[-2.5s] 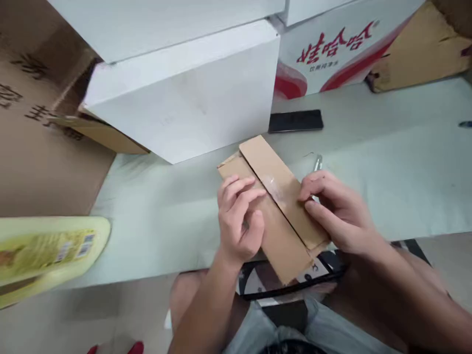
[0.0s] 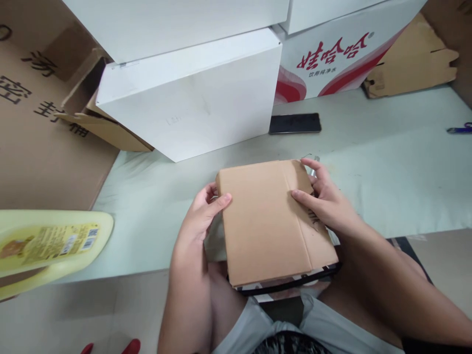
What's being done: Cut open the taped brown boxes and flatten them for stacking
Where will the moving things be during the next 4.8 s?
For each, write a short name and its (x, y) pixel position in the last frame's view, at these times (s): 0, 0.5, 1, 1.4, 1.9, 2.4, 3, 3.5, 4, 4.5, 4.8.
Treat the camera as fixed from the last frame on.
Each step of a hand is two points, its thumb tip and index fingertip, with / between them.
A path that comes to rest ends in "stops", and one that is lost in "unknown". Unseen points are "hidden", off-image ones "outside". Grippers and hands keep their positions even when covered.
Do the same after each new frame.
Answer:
small brown cardboard box: (271, 222) (274, 244) (280, 231) (280, 221) (278, 192) (279, 191) (269, 192) (282, 195) (283, 198) stops
white utility knife: (314, 172) (314, 172) (314, 172) (314, 172) (314, 172) (314, 172) (312, 177) (406, 200) (353, 216) (333, 227) (325, 226)
left hand: (234, 191)/(226, 186) (233, 215)/(215, 162) (245, 204)/(232, 169) (250, 186)/(237, 170) (247, 193)/(242, 168) unknown
right hand: (291, 189)/(298, 162) (304, 183)/(284, 163) (290, 177)/(283, 176) (344, 290)/(289, 197) (294, 238)/(275, 201) (293, 245)/(275, 201) (307, 183)/(309, 166) (389, 178)/(378, 187) (314, 203)/(310, 197) (307, 209)/(305, 207) (302, 209)/(301, 208)

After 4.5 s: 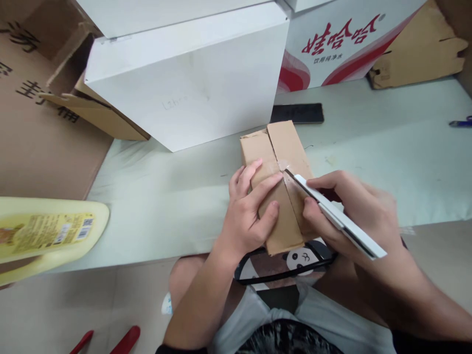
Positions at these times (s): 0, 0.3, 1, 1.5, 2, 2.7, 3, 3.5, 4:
white utility knife: (336, 214) (327, 214) (336, 231) (350, 226) (332, 213) (337, 211) (387, 213) (326, 166) (331, 161)
left hand: (279, 203)/(281, 177) (278, 202)/(282, 177) (273, 199)/(279, 177) (275, 200)/(278, 177) (275, 200)/(278, 176) (275, 198)/(278, 176) (271, 198)/(276, 177) (269, 198)/(276, 177) (277, 198)/(280, 174)
right hand: (309, 197)/(306, 196) (304, 197)/(303, 196) (311, 207)/(312, 213) (317, 203)/(318, 204) (307, 196)/(305, 195) (308, 192)/(306, 189) (339, 188)/(347, 182) (323, 170)/(322, 158) (293, 221)/(293, 170)

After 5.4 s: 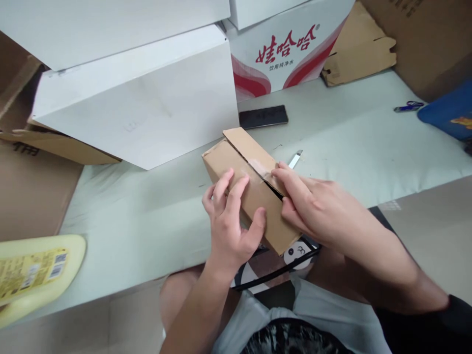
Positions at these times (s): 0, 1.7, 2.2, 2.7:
small brown cardboard box: (258, 189) (268, 190) (267, 190) (270, 192)
white utility knife: (294, 161) (325, 208) (307, 208) (364, 163)
left hand: (262, 207)/(250, 178) (279, 214)/(272, 187) (278, 216)/(271, 187) (260, 218)/(267, 187)
right hand: (287, 196)/(273, 185) (285, 195)/(293, 181) (280, 193)/(283, 191) (339, 148)/(327, 144)

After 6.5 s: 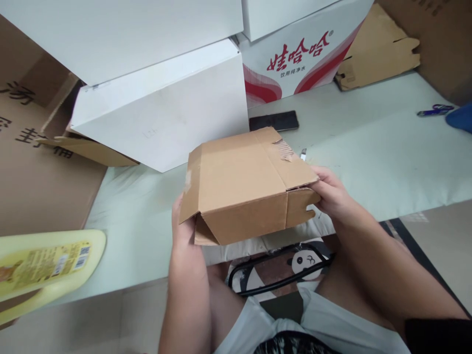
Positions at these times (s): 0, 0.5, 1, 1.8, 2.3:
small brown cardboard box: (247, 185) (245, 185) (243, 185) (242, 169) (246, 172)
right hand: (298, 178)/(294, 190) (297, 177)/(290, 189) (322, 170)/(293, 174) (277, 188)/(272, 160) (277, 182)/(278, 167)

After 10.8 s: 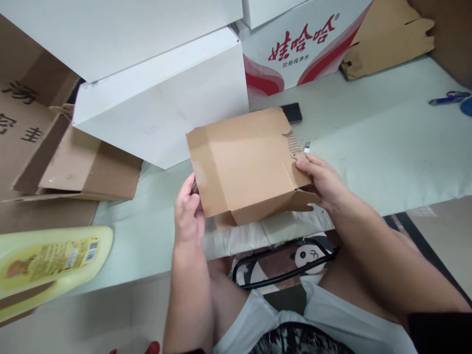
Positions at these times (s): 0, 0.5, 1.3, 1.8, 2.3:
small brown cardboard box: (249, 167) (250, 171) (254, 190) (256, 155) outside
left hand: (196, 192)/(198, 171) (236, 210)/(230, 191) (227, 190)/(217, 183) (226, 181)/(221, 168) (262, 196)/(246, 208)
right hand: (291, 164)/(286, 160) (290, 159)/(287, 160) (279, 179)/(283, 166) (330, 213)/(310, 199) outside

